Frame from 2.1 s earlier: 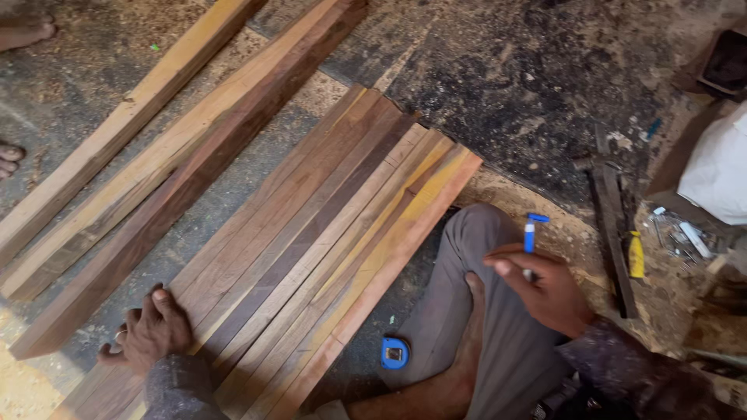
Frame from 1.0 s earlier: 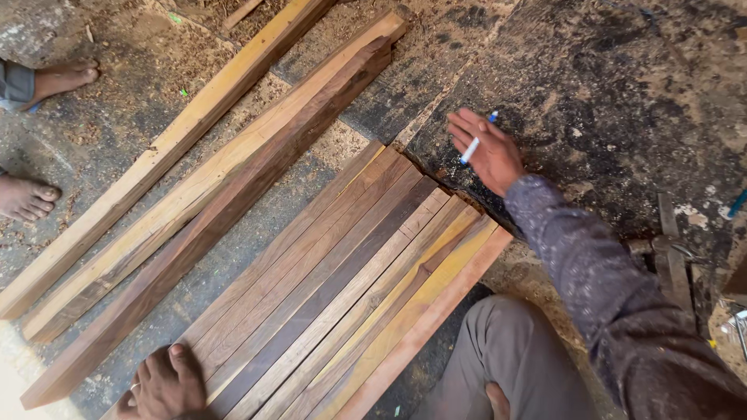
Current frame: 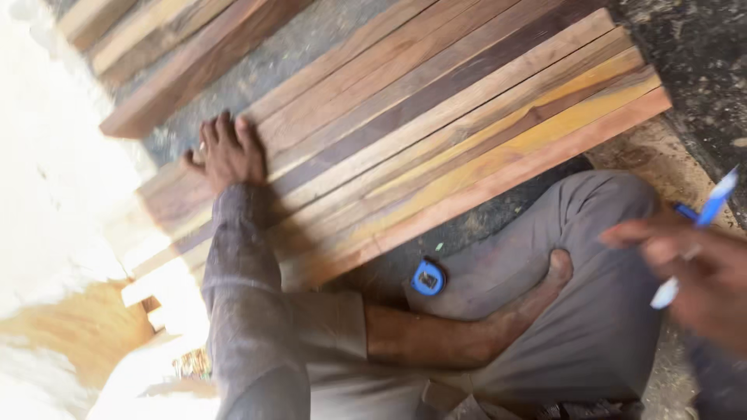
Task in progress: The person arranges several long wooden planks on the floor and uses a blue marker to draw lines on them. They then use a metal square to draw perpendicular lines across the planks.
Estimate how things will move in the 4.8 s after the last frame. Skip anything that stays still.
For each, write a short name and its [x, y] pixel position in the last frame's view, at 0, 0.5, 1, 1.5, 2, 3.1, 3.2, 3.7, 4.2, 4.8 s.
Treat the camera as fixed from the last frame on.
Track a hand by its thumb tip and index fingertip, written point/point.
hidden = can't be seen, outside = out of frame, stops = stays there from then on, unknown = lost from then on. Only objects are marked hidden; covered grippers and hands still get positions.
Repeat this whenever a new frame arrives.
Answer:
blue and white marker pen: [696, 238] [523, 413] [606, 391] [628, 397] outside [723, 18] [722, 16] [681, 95] [662, 97] [669, 96]
metal try square: hidden outside [502, 317] [530, 302] [477, 382] [553, 64] [556, 62] [568, 60] [563, 60] [561, 59]
left hand: [240, 121]/[226, 113] [327, 221]/[300, 188] outside [563, 409]/[566, 361] outside/[527, 406] [552, 166]/[575, 113] [551, 156]/[575, 107] [570, 163]/[595, 110] [556, 158]/[590, 103] [550, 179]/[597, 93]
right hand: [679, 205]/[659, 190] outside/[488, 405] [556, 376]/[545, 358] [609, 392]/[581, 365] outside [680, 8]/outside [675, 2]/outside [622, 106]/[644, 68] [594, 148]/[631, 60] [598, 140]/[625, 63]

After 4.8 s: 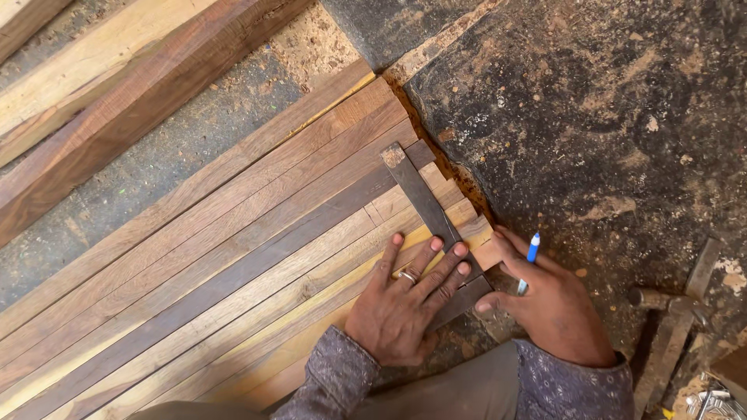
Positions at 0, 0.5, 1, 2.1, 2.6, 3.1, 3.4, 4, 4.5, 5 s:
blue and white marker pen: [528, 266] [530, 261] [530, 263] [499, 206] [480, 211] [477, 212] [484, 214] [490, 232] [510, 246] [547, 299]
left hand: [436, 339]/[465, 262] [442, 335]/[467, 259] [444, 331]/[469, 258] [444, 332]/[469, 260] [445, 334]/[470, 261] [445, 334]/[470, 263] [444, 336]/[470, 264] [444, 336]/[470, 263] [447, 334]/[471, 261] [451, 334]/[473, 260]
right hand: [472, 306]/[490, 221] [470, 305]/[487, 227] [473, 303]/[490, 226] [479, 198]/[474, 186] [455, 213]/[453, 193] [456, 215]/[452, 194] [457, 212]/[454, 199] [468, 234]/[464, 212] [480, 247]/[478, 231] [511, 281]/[508, 269]

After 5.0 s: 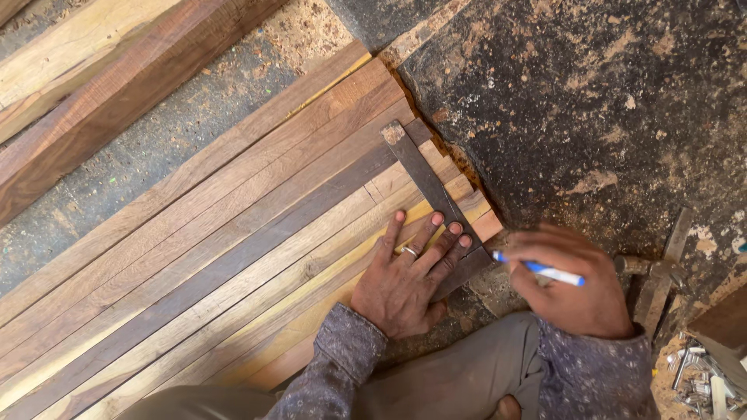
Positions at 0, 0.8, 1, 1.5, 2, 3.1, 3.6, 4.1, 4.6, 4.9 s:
blue and white marker pen: [538, 268] [499, 259] [492, 264] [482, 274] [486, 276] [463, 220] [460, 214] [460, 215] [469, 218] [470, 202]
metal try square: [431, 189] [433, 190] [428, 191] [418, 195] [415, 197] [418, 201] [418, 197] stops
left hand: [447, 310]/[467, 237] [442, 313]/[460, 241] [441, 315]/[459, 242] [426, 321]/[447, 250] [429, 321]/[451, 255] [428, 325]/[447, 256] [432, 325]/[446, 258] [433, 324]/[447, 260] [434, 324]/[449, 258] [437, 324]/[453, 254]
right hand: [503, 255]/[499, 243] [481, 280]/[469, 240] [488, 266]/[464, 242] [471, 281]/[455, 253] [471, 286]/[457, 257] [453, 218]/[449, 196] [447, 215]/[442, 194] [446, 216]/[443, 193] [450, 208]/[448, 200] [453, 203]/[447, 186]

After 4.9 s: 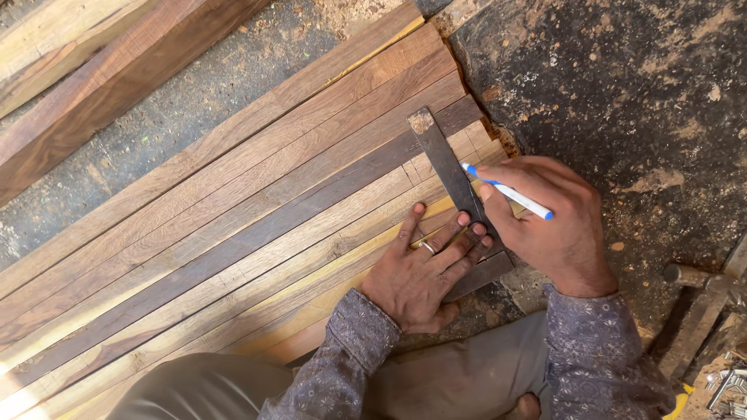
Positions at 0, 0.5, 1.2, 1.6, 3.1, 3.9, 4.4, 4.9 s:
blue and white marker pen: [508, 191] [544, 243] [555, 275] [508, 259] [497, 285] [455, 234] [462, 231] [475, 252]
metal try square: [452, 177] [453, 181] [453, 181] [456, 185] [418, 214] [418, 210] stops
left hand: [457, 315]/[480, 245] [458, 315]/[484, 241] [455, 314]/[485, 239] [448, 314]/[477, 246] [417, 340]/[445, 281] stops
right hand: [489, 191]/[484, 173] [517, 234]/[516, 223] [534, 269]/[531, 255] [502, 274]/[492, 256] [470, 295]/[458, 260] [442, 233]/[441, 216] [451, 230]/[450, 219] [464, 252]/[463, 236]

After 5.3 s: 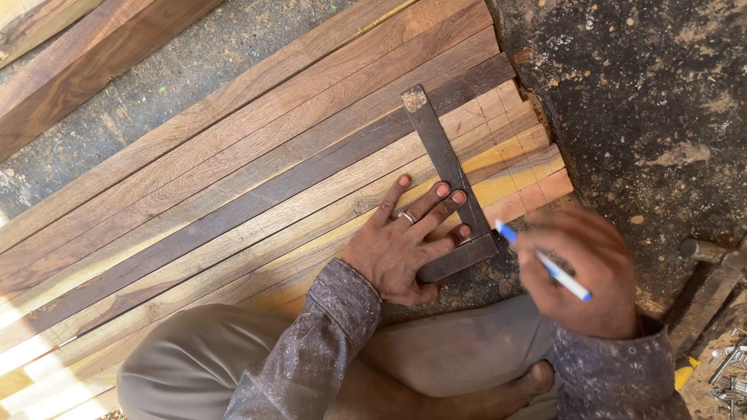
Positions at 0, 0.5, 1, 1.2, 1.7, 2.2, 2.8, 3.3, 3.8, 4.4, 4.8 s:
blue and white marker pen: [543, 260] [534, 256] [506, 242] [494, 249] [495, 255] [497, 252] [510, 226] [479, 187] [478, 188] [533, 269] [546, 166]
metal try square: [445, 160] [446, 160] [445, 163] [437, 170] [433, 174] [431, 170] [434, 172] [431, 172] [433, 169] [433, 170] [448, 178]
left hand: [433, 296]/[464, 232] [437, 291]/[465, 231] [430, 294]/[454, 243] [425, 299]/[449, 250] [420, 303]/[449, 255] [421, 301]/[445, 257] [420, 298]/[445, 254] [417, 303]/[445, 256] [417, 302]/[445, 254] [418, 303]/[449, 253] [414, 273]/[422, 242]
right hand: [517, 242]/[520, 235] [526, 263]/[525, 236] [482, 263]/[482, 240] [477, 270]/[475, 248] [475, 279]/[474, 257] [473, 280]/[473, 257] [508, 222]/[483, 202] [466, 184]/[464, 167] [464, 186]/[462, 171] [512, 269]/[504, 263] [538, 169]/[523, 143]

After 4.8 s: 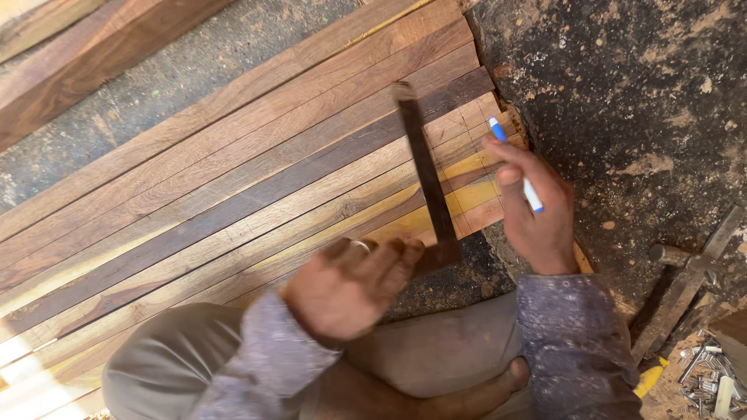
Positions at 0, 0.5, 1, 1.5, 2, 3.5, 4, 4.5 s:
blue and white marker pen: [516, 165] [538, 137] [531, 128] [523, 124] [521, 124] [505, 129] outside outside
metal try square: [427, 177] [352, 48] [399, 55] [417, 37] [417, 37] [421, 29] stops
left hand: [399, 267]/[406, 237] outside/[229, 6] outside outside outside outside outside outside
right hand: [509, 167]/[495, 144] [536, 130]/[514, 118] [525, 121]/[503, 110] [517, 116]/[495, 110] [516, 116]/[494, 111] [496, 122]/[485, 110] outside outside

